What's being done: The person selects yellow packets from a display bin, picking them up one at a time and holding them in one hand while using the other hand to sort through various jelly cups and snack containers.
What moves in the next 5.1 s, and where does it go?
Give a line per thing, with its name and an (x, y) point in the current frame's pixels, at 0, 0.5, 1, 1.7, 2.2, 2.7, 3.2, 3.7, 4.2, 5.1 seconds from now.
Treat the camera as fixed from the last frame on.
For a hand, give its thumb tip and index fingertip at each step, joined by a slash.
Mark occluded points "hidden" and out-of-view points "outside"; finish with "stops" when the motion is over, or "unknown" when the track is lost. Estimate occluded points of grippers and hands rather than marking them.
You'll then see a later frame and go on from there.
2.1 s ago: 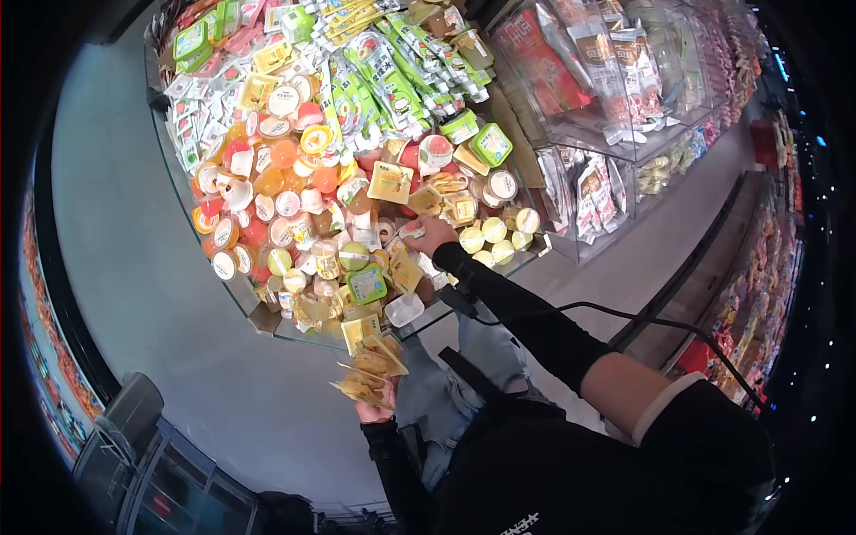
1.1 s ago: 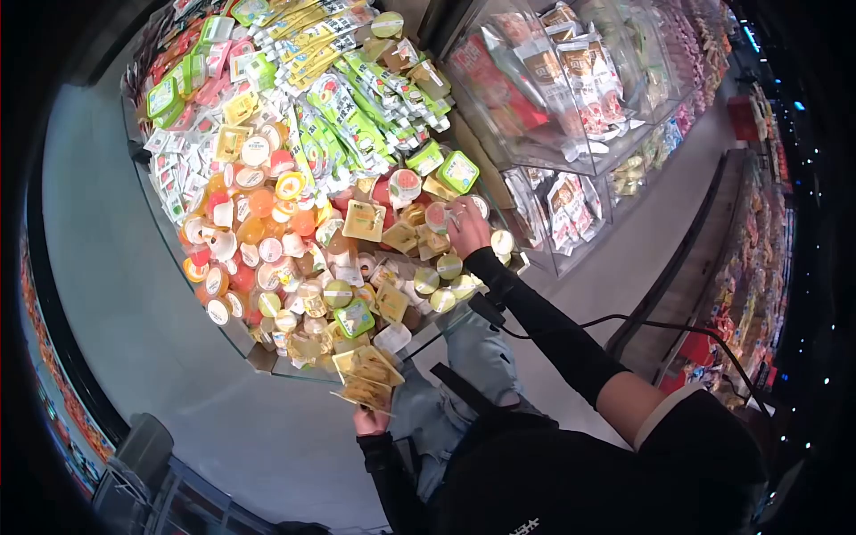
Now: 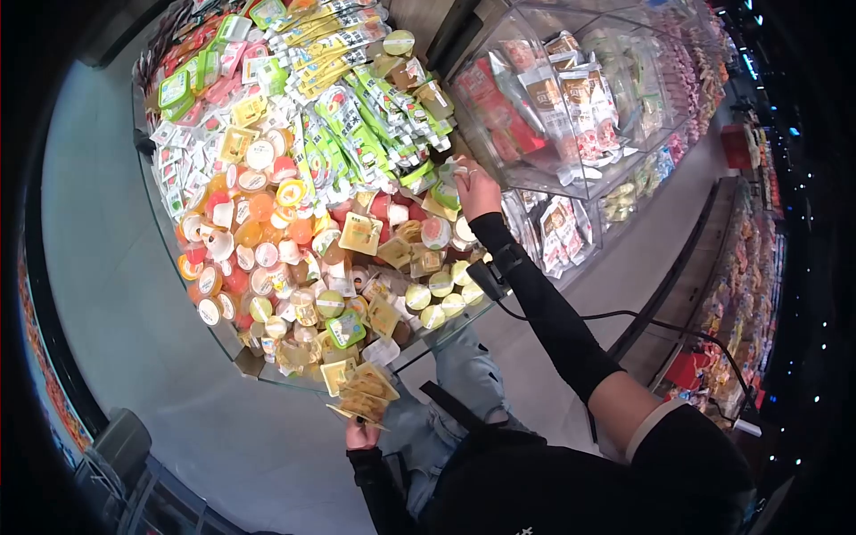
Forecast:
bunch of yellow packets: (365, 395) (367, 404) (367, 414) (367, 398) (348, 395) (261, 416) (270, 399) stops
red jelly cup: (416, 211) (381, 208) (388, 203) (207, 249) (189, 246) stops
square yellow packet: (360, 233) (360, 233) (360, 233) (360, 233) (360, 233) (356, 235) (357, 211) (371, 230) (344, 238) (344, 238)
left hand: (354, 416)/(359, 395) (362, 425)/(362, 402) (364, 433)/(362, 410) (362, 419)/(365, 402) (346, 418)/(345, 399) (258, 407)/(267, 413) (278, 390)/(282, 406) stops
right hand: (456, 178)/(461, 171) (377, 233)/(377, 195) (383, 219)/(385, 193) (200, 266)/(199, 233) (345, 262)/(335, 248) (367, 255)/(359, 215) (364, 215)/(387, 194) (374, 238)/(390, 220) (392, 330)/(382, 308) (401, 323)/(387, 310)

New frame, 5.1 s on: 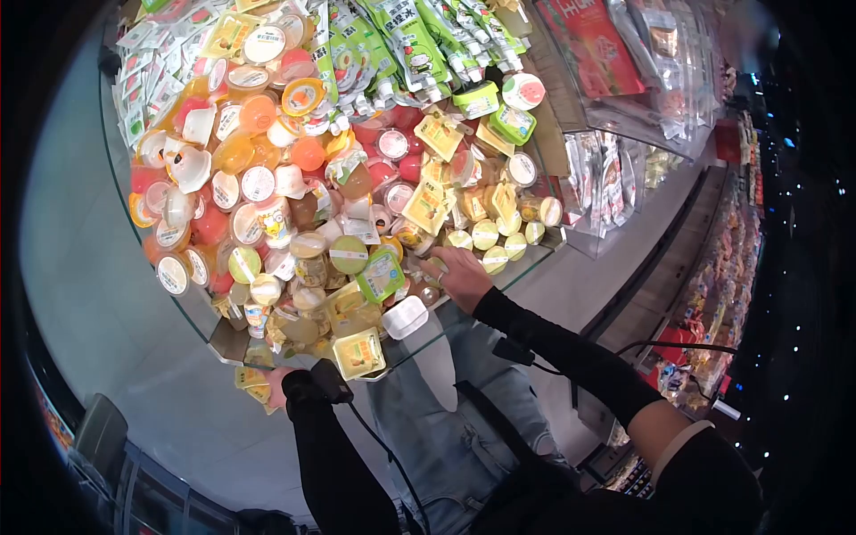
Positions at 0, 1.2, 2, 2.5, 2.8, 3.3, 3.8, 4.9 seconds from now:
square yellow packet: (358, 354) (358, 354) (358, 354) (358, 354) (358, 354) (358, 354) (363, 350) (373, 342)
right hand: (442, 282)/(425, 263) (436, 301)/(420, 286) (419, 239)/(411, 231) (424, 290)/(421, 273) (423, 281)/(411, 266) (397, 324)/(381, 309) (384, 325)/(375, 309) (455, 302)/(457, 277)

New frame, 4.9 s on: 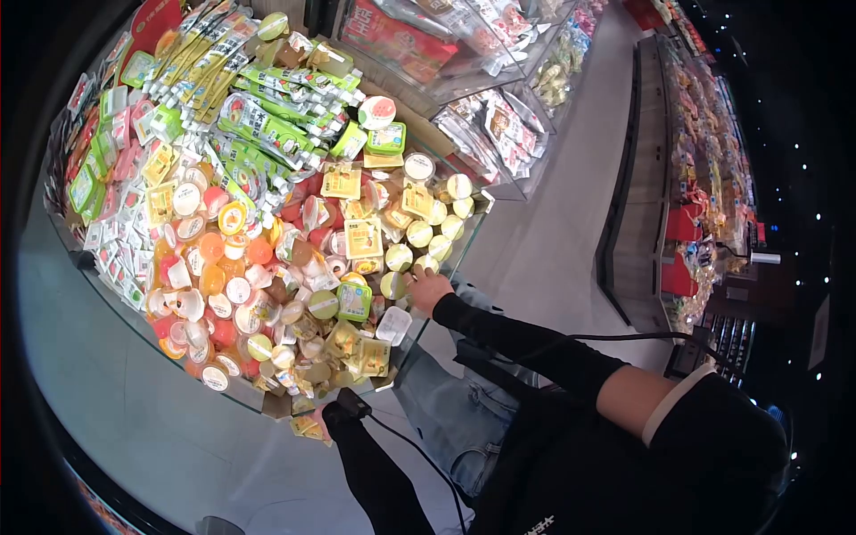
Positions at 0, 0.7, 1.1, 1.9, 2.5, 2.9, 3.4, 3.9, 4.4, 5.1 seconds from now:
yellow-green jelly cup: hidden hidden hidden (301, 369) (449, 226) (472, 208) (474, 204) (477, 199) (465, 194) (451, 188)
amber jelly cup with cream lid: (459, 186) (459, 186) (459, 186) (459, 186) (459, 186) (459, 186) (455, 187) (392, 186) (360, 190) (360, 190)
right hand: (418, 298)/(410, 279) (406, 303)/(391, 273) (410, 303)/(390, 277) (301, 383)/(293, 371) (444, 242)/(450, 210) (479, 219)/(480, 188) (460, 206)/(461, 170) (387, 204)/(397, 169) (465, 197)/(466, 196) (453, 194)/(456, 174)

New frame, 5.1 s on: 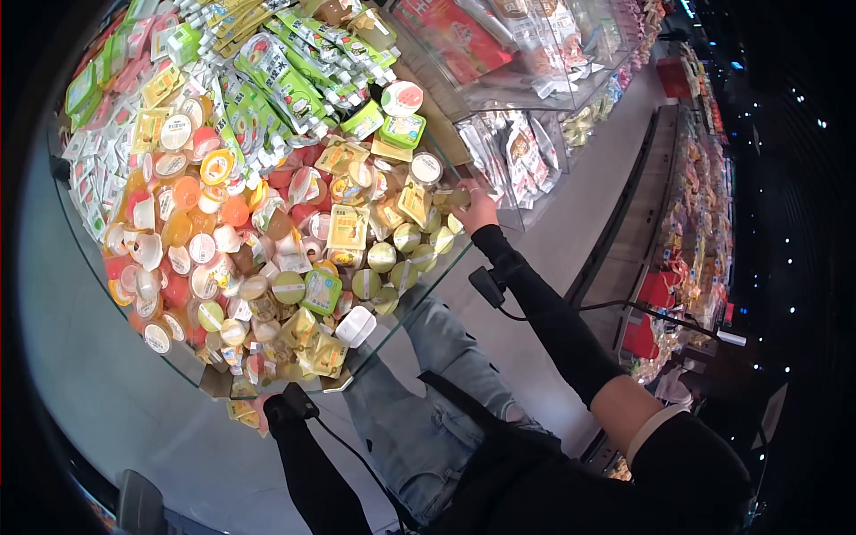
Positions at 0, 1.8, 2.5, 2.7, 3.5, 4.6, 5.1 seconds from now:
yellow-green jelly cup: (453, 222) (457, 232) (471, 222) stops
green-lidded jelly cup: (288, 288) (288, 288) (288, 288) (290, 287) (458, 237) (439, 243) (426, 251)
right hand: (456, 206)/(465, 187) (458, 255)/(464, 231) (434, 249)/(430, 231) (309, 303)/(292, 277) (474, 236)/(461, 224) (446, 256)/(448, 234) (312, 318)/(302, 301)

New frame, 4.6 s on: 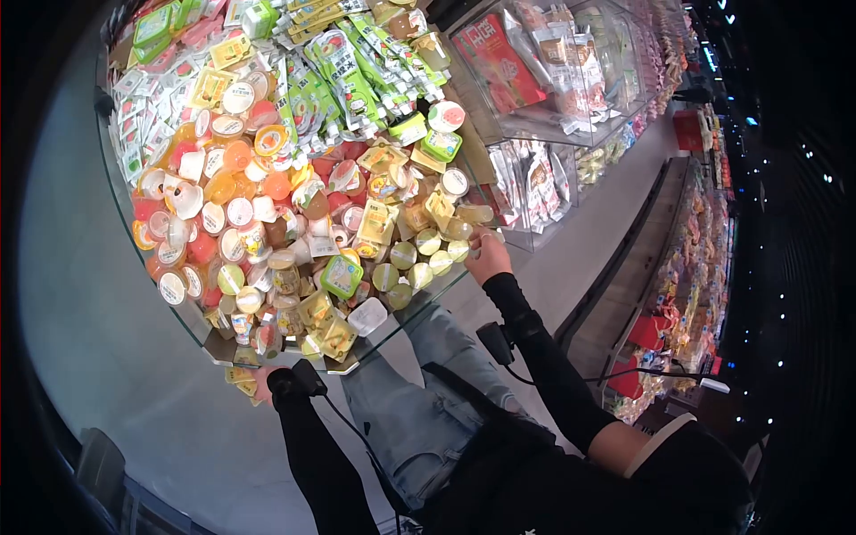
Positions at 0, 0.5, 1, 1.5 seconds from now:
pale yellow-lidded jelly cup: (249, 300) (249, 300) (230, 299) (229, 301)
right hand: (465, 259)/(470, 240) (339, 293)/(331, 277) (230, 308)/(225, 304) (239, 314)/(226, 302)

